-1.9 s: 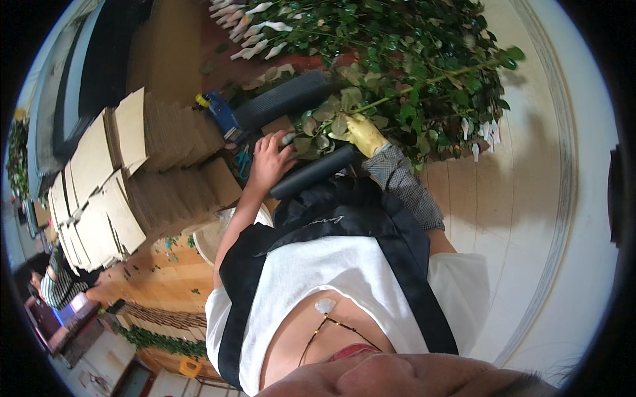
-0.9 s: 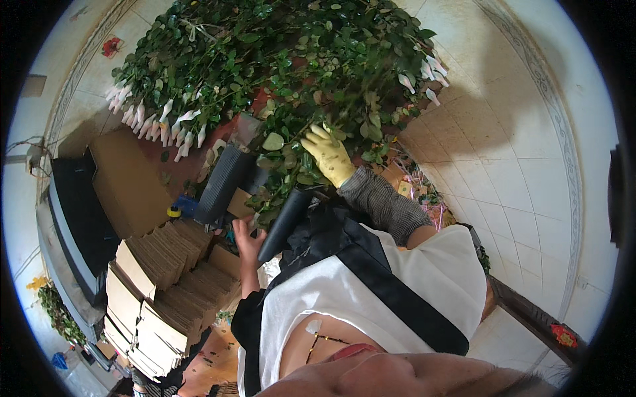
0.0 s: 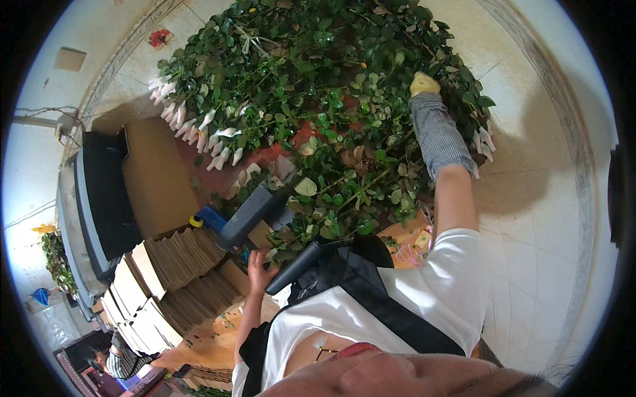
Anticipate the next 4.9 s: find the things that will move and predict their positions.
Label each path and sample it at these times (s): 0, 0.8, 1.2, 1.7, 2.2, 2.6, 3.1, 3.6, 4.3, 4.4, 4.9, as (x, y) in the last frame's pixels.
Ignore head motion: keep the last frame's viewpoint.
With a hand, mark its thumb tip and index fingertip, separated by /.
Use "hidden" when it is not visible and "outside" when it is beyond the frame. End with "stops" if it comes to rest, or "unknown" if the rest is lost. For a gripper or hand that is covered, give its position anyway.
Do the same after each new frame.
long-stemmed leafy rose: (421, 79) (432, 110) (399, 110) (326, 181) (327, 187) (344, 191) (344, 191) (344, 191) hidden hidden hidden
long-stemmed leafy rose: hidden hidden hidden hidden hidden hidden (442, 81) (439, 98) (333, 186) stops
left hand: (277, 264)/(268, 249) (280, 256)/(272, 241) (281, 254)/(271, 240) (271, 249)/(269, 244) (267, 255)/(263, 245) (271, 252)/(261, 238) (268, 260)/(257, 243) (277, 252)/(262, 237) stops
right hand: (419, 77)/(421, 81) (434, 69)/(424, 68) (409, 71)/(398, 65) (327, 170)/(318, 170) (316, 178)/(311, 179) (395, 140)/(396, 122) (424, 77)/(425, 76) (441, 111)/(436, 101) (340, 183)/(329, 182) (347, 185)/(344, 182) (334, 186)/(333, 175)

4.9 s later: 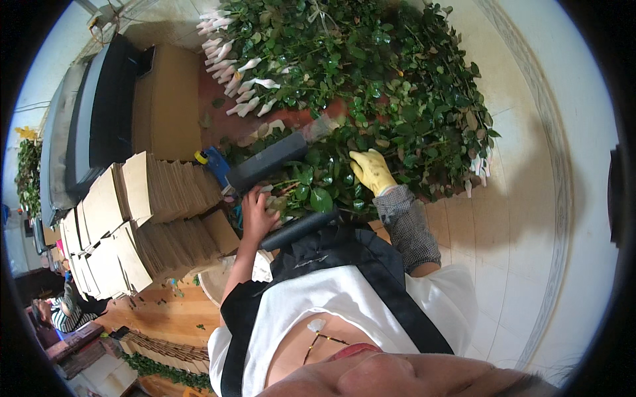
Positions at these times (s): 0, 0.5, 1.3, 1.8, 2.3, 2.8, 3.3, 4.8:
long-stemmed leafy rose: (358, 159) (352, 153) (333, 156) stops
long-stemmed leafy rose: hidden hidden (316, 46) (314, 31) (347, 41) (347, 167) (337, 164) (304, 172)
left hand: (277, 211)/(269, 193) (279, 213)/(270, 195) (281, 215)/(270, 194) (279, 220)/(270, 197) (281, 208)/(270, 189) (265, 198)/(265, 185) (273, 207)/(273, 190) (278, 222)/(277, 230)
right hand: (354, 164)/(354, 155) (361, 159)/(353, 150) (334, 88)/(326, 73) (315, 34)/(315, 33) (359, 33)/(347, 24) (351, 164)/(344, 154) (342, 149)/(339, 132) (294, 219)/(283, 210)

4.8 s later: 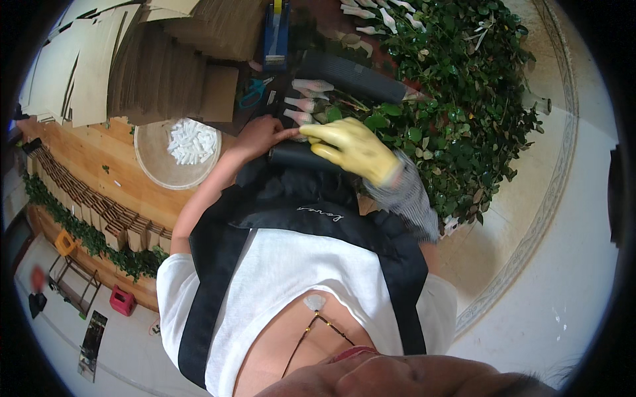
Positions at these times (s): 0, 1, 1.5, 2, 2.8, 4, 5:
white mesh bud sleeve: (298, 117) (272, 103) hidden hidden hidden hidden hidden
white mesh bud sleeve: (301, 103) (301, 103) (276, 91) hidden hidden hidden hidden
white mesh bud sleeve: (312, 85) (312, 85) (312, 85) (304, 89) (262, 113) hidden hidden
left hand: (290, 130)/(277, 134) (266, 104)/(266, 106) (267, 93)/(268, 98) (313, 100)/(307, 95) (267, 108)/(263, 109) (289, 106)/(286, 107) (326, 139)/(317, 129)
right hand: (325, 148)/(321, 130) (326, 132)/(329, 126) (328, 114)/(334, 112) (342, 104)/(346, 105) (341, 104)/(349, 104) (310, 139)/(314, 124) (331, 108)/(335, 96)

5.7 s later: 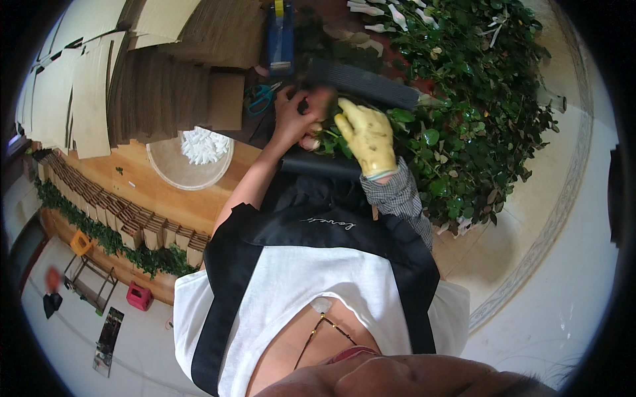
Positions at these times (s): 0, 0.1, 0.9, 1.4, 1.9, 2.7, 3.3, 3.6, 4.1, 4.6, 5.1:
black divider flap: (320, 165) (320, 165) (320, 165) (326, 168) (331, 170) (330, 121) (353, 129) stops
small brown cardboard piece: (227, 100) (227, 100) (227, 100) (227, 100) (227, 100) (227, 90) (315, 116) (317, 114) (316, 109) (313, 106) (297, 108)
bunch of roses with sleeved buds: hidden hidden hidden hidden hidden hidden hidden hidden hidden (500, 209) (513, 185)
left hand: (322, 111)/(309, 94) (321, 112)/(310, 95) (314, 106)/(307, 93) (332, 145)/(323, 138) (304, 130)/(310, 123) (243, 105)/(226, 99) (313, 101)/(302, 96) (311, 98)/(291, 96) (313, 152)/(306, 134) (303, 150)/(304, 128) (288, 157)/(292, 133)
right hand: (340, 117)/(345, 103) (342, 113)/(343, 98) (333, 107)/(331, 89) (323, 110)/(323, 91) (353, 194)/(344, 177) (337, 128)/(339, 94) (334, 117)/(335, 98) (325, 134)/(329, 99) (421, 124)/(438, 112) (457, 141)/(468, 134) (506, 178)/(515, 179)

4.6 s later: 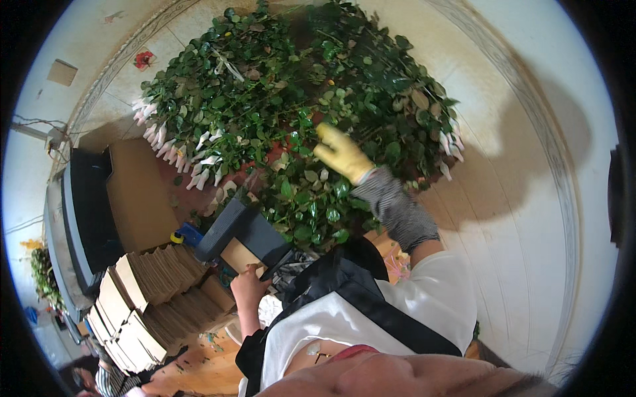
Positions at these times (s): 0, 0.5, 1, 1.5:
small brown cardboard piece: (241, 258) (241, 266) (244, 256) (257, 264)
bunch of roses with sleeved buds: (422, 99) (412, 63) (435, 67) (300, 200)
left hand: (270, 280)/(256, 270) (269, 291)/(254, 279) (274, 278)/(255, 267) (219, 255)/(249, 246)
right hand: (316, 150)/(322, 127) (406, 70)/(411, 57) (430, 49)/(425, 28) (307, 195)/(307, 178)

